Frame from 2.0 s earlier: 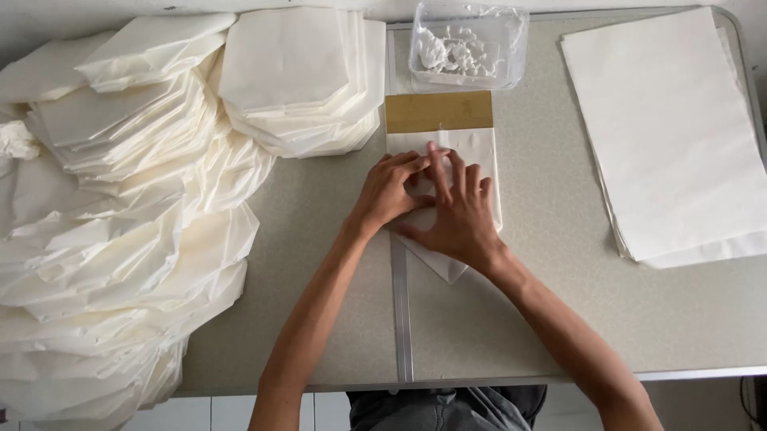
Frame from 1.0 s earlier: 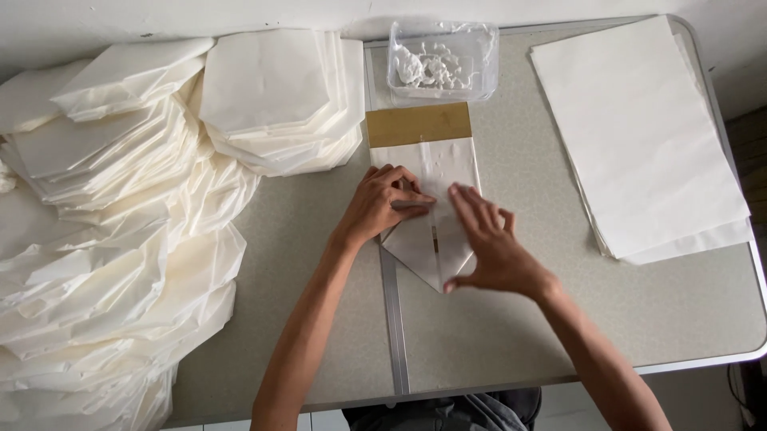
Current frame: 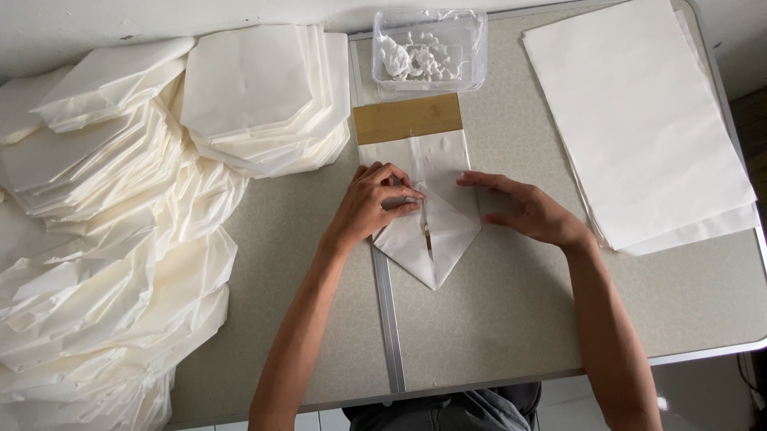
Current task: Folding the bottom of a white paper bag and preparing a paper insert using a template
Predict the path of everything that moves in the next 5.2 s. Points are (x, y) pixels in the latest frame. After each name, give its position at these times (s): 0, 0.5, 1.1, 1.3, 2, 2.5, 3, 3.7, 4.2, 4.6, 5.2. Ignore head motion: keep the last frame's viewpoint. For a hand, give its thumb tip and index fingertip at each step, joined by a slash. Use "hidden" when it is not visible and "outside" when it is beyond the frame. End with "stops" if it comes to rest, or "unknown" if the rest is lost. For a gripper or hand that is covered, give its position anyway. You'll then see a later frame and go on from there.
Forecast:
left hand: (421, 208)/(421, 198) (405, 217)/(420, 181) (423, 208)/(426, 169) (426, 203)/(429, 168) (423, 190)/(424, 158) (425, 188)/(415, 142) (424, 186)/(421, 150) (423, 187)/(419, 150) (422, 187)/(420, 152) (412, 182)/(417, 150) (426, 185)/(426, 171)
right hand: (480, 220)/(462, 181) (456, 228)/(454, 178) (445, 229)/(437, 189) (435, 217)/(430, 183) (438, 189)/(432, 182) (448, 187)/(431, 182) (450, 191)/(430, 184) (438, 195)/(420, 181) (438, 197)/(420, 183) (446, 194)/(423, 185) (435, 200)/(429, 172)

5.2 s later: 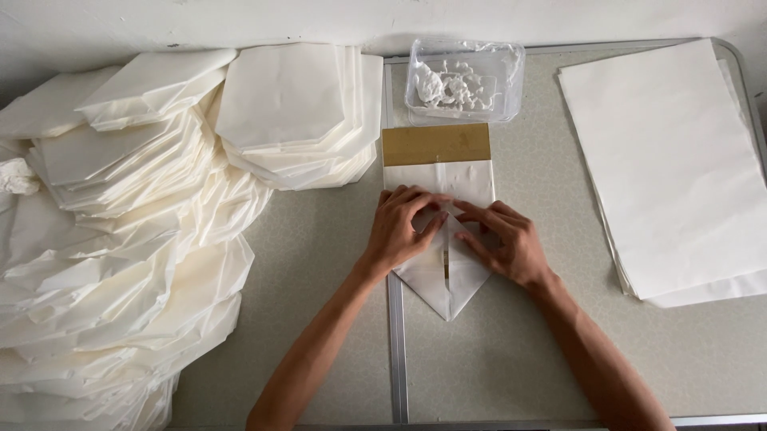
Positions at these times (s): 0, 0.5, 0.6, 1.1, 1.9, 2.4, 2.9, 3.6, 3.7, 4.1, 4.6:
left hand: (448, 214)/(450, 200) (455, 216)/(446, 213) (452, 214)/(445, 214) (451, 215)/(443, 214) (446, 216)/(442, 214) (439, 240)/(433, 228) (431, 247)/(423, 234) (426, 245)/(419, 233) (425, 243)/(419, 233) (425, 251)/(417, 238) (413, 243)/(406, 242)
right hand: (457, 232)/(454, 203) (464, 230)/(458, 205) (466, 229)/(458, 205) (467, 227)/(460, 207) (468, 229)/(459, 207) (462, 233)/(461, 195) (463, 243)/(468, 183) (464, 233)/(467, 187) (464, 235)/(466, 189) (460, 246)/(460, 199) (460, 242)/(461, 197)

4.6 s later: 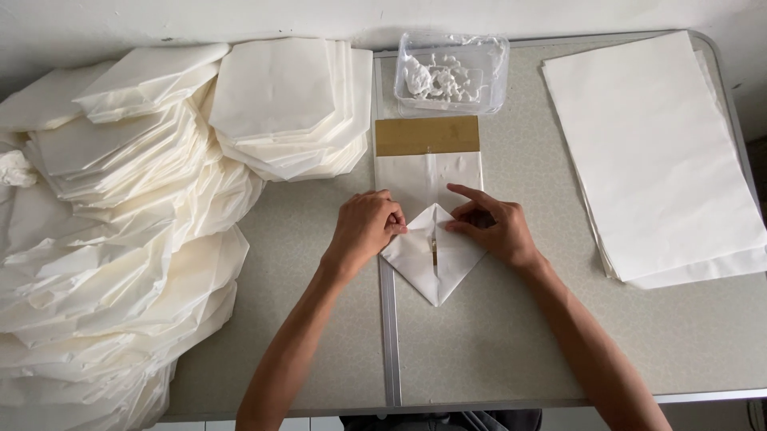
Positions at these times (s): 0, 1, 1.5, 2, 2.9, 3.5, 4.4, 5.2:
left hand: (405, 231)/(398, 229) (420, 250)/(425, 227) (408, 249)/(406, 227) (410, 242)/(403, 231) (410, 233)/(406, 227) (432, 253)/(407, 232) (452, 252)/(437, 237) (458, 261)/(436, 236)
right hand: (449, 228)/(450, 184) (456, 241)/(437, 210) (456, 236)/(443, 206) (453, 227)/(445, 197) (453, 223)/(449, 191) (457, 241)/(441, 208) (469, 238)/(439, 213) (449, 246)/(445, 186)

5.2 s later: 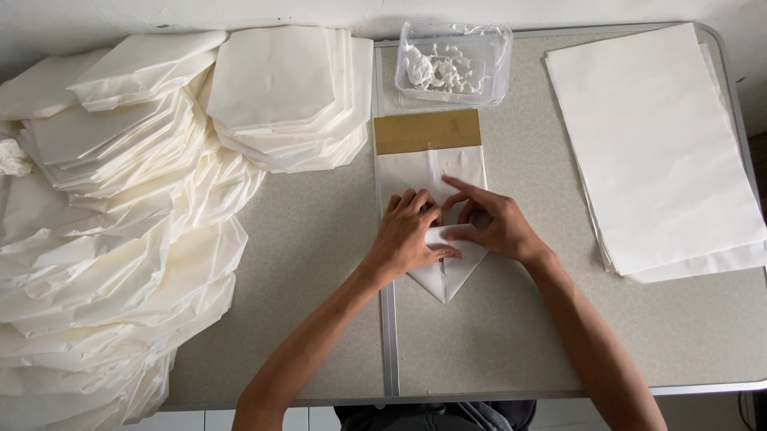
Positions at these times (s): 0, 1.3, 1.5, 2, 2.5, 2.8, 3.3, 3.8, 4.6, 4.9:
left hand: (458, 254)/(436, 229) (438, 249)/(426, 225) (436, 248)/(425, 226) (446, 252)/(426, 225) (446, 254)/(424, 226) (426, 228)/(421, 227) (438, 240)/(426, 226) (444, 252)/(430, 227) (432, 240)/(420, 237) (424, 226)/(413, 239)
right hand: (449, 239)/(447, 178) (442, 248)/(444, 177) (447, 234)/(444, 181) (441, 233)/(441, 182) (441, 229)/(443, 180) (443, 230)/(440, 188) (448, 236)/(443, 191) (455, 233)/(443, 184) (439, 252)/(437, 186) (438, 252)/(436, 188)

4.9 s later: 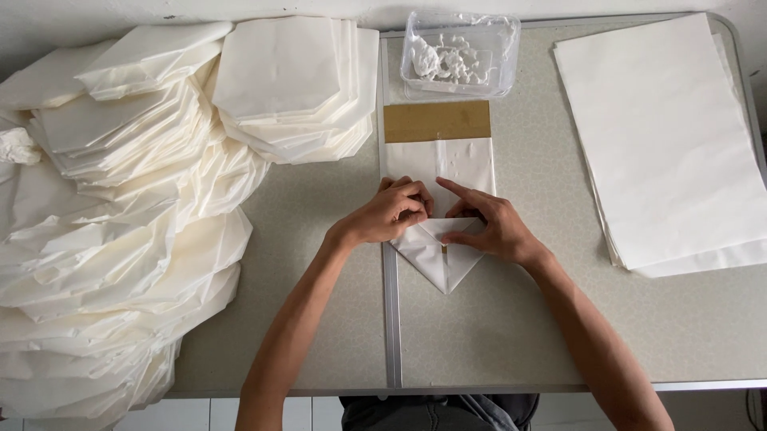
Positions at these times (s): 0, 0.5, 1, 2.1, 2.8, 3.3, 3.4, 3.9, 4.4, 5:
left hand: (428, 218)/(416, 231) (442, 241)/(422, 232) (432, 228)/(427, 230) (437, 230)/(430, 225) (432, 237)/(431, 222) (431, 237)/(433, 223) (432, 236)/(432, 223) (437, 227)/(432, 225) (445, 237)/(433, 222) (444, 242)/(434, 221)
right hand: (442, 243)/(441, 180) (446, 243)/(442, 185) (454, 228)/(444, 183) (445, 220)/(443, 181) (441, 243)/(434, 188) (442, 244)/(432, 188) (441, 245)/(432, 188) (442, 245)/(436, 190) (450, 240)/(441, 189) (457, 233)/(445, 177)

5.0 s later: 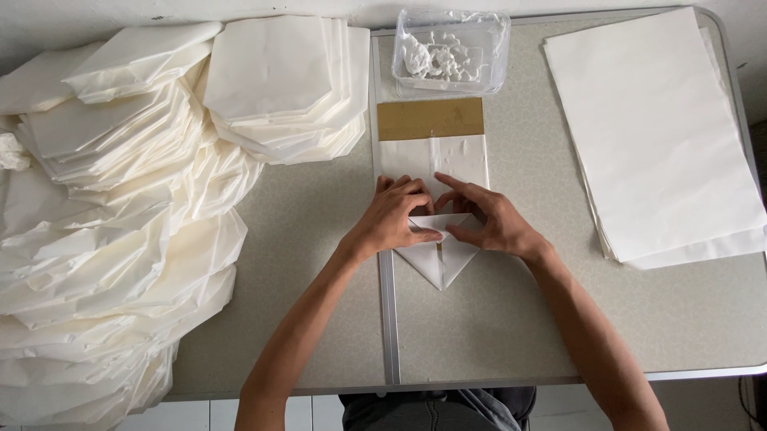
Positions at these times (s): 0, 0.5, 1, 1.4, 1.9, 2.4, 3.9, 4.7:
left hand: (440, 239)/(429, 218) (439, 240)/(427, 216) (439, 241)/(428, 216) (416, 228)/(416, 215) (401, 240)/(407, 218) (409, 221)/(407, 213) (411, 215)/(415, 215) (424, 232)/(435, 213)
right hand: (452, 231)/(439, 175) (450, 220)/(441, 180) (446, 231)/(440, 186) (445, 233)/(438, 186) (443, 233)/(438, 190) (453, 218)/(438, 195) (450, 223)/(439, 191) (464, 200)/(442, 176)

